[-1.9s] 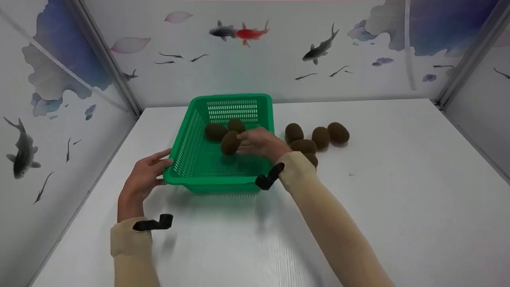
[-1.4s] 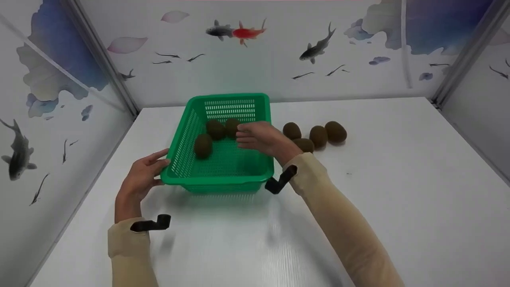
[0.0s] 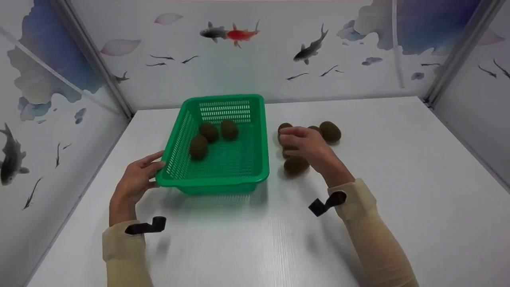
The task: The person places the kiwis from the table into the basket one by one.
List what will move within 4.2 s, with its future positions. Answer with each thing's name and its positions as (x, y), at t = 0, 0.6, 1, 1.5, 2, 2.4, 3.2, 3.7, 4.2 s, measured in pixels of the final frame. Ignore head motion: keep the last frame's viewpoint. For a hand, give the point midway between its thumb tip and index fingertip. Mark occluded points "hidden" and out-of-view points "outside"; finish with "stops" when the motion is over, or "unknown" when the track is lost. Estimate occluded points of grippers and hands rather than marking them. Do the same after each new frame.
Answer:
brown kiwi: (296, 166) (296, 166) (296, 166) (296, 166) (296, 166) (296, 166) (297, 165) (302, 161) (298, 154)
right hand: (285, 136) (299, 143) (305, 147) (307, 153) (305, 157) (305, 158) (301, 164) (301, 158) (302, 149)

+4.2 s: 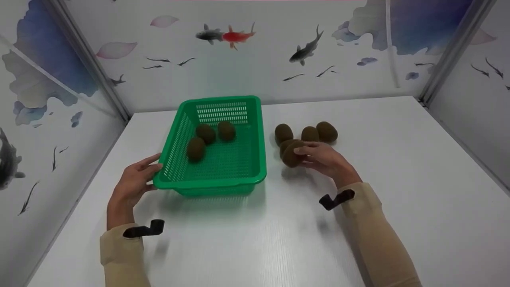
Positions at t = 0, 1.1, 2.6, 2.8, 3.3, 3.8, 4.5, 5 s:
brown kiwi: (294, 154) (292, 146) (253, 116) (247, 119) (236, 127) (233, 141) (219, 147) (219, 147)
right hand: (299, 149) (298, 138) (261, 109) (256, 110) (241, 119) (240, 133) (242, 132) (249, 123)

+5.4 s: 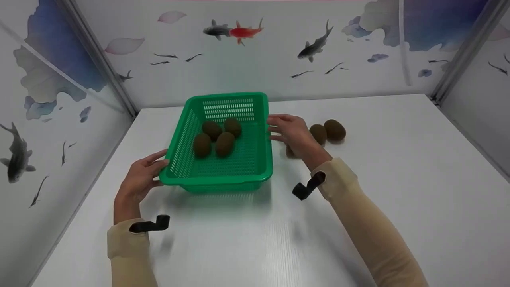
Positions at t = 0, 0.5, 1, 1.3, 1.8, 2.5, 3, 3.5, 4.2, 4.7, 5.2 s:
brown kiwi: (335, 131) (335, 131) (335, 131) (335, 131) (335, 131) (335, 131) (335, 130) (340, 130) (331, 123) (323, 117) (315, 112)
right hand: (273, 119) (291, 124) (315, 124) (327, 124) (342, 126) (342, 127) (340, 129) (348, 126) (334, 123) (326, 116) (320, 108)

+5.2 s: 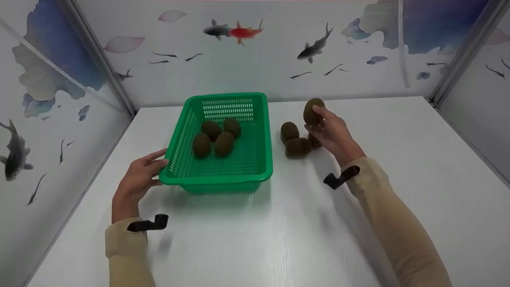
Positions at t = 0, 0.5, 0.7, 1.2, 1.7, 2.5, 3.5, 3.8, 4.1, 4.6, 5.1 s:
brown kiwi: (314, 112) (295, 106) (288, 106) (266, 108) (252, 116) (245, 130) (238, 146) stops
right hand: (319, 109) (300, 103) (292, 104) (271, 104) (256, 110) (245, 123) (268, 113) (280, 115) (291, 128) (296, 143) (298, 149)

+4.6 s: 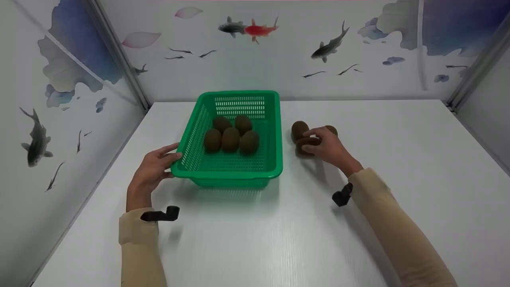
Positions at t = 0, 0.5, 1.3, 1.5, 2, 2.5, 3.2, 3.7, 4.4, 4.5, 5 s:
brown kiwi: (308, 147) (307, 146) (307, 145) (306, 143) (304, 139) (303, 129) (284, 115) (269, 117) (244, 139) (243, 142) (240, 151)
right hand: (307, 143) (308, 148) (309, 146) (309, 145) (307, 137) (308, 123) (289, 110) (273, 111) (249, 131) (248, 132) (243, 143)

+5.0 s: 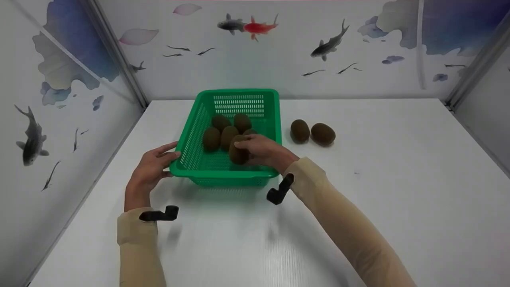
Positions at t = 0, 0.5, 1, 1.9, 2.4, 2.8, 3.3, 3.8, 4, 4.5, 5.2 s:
brown kiwi: (240, 150) (239, 154) (219, 163) stops
right hand: (242, 142) (242, 147) (246, 138) (281, 115) (302, 117) (316, 118) (323, 123) (325, 128) (325, 130) (325, 132) (328, 134)

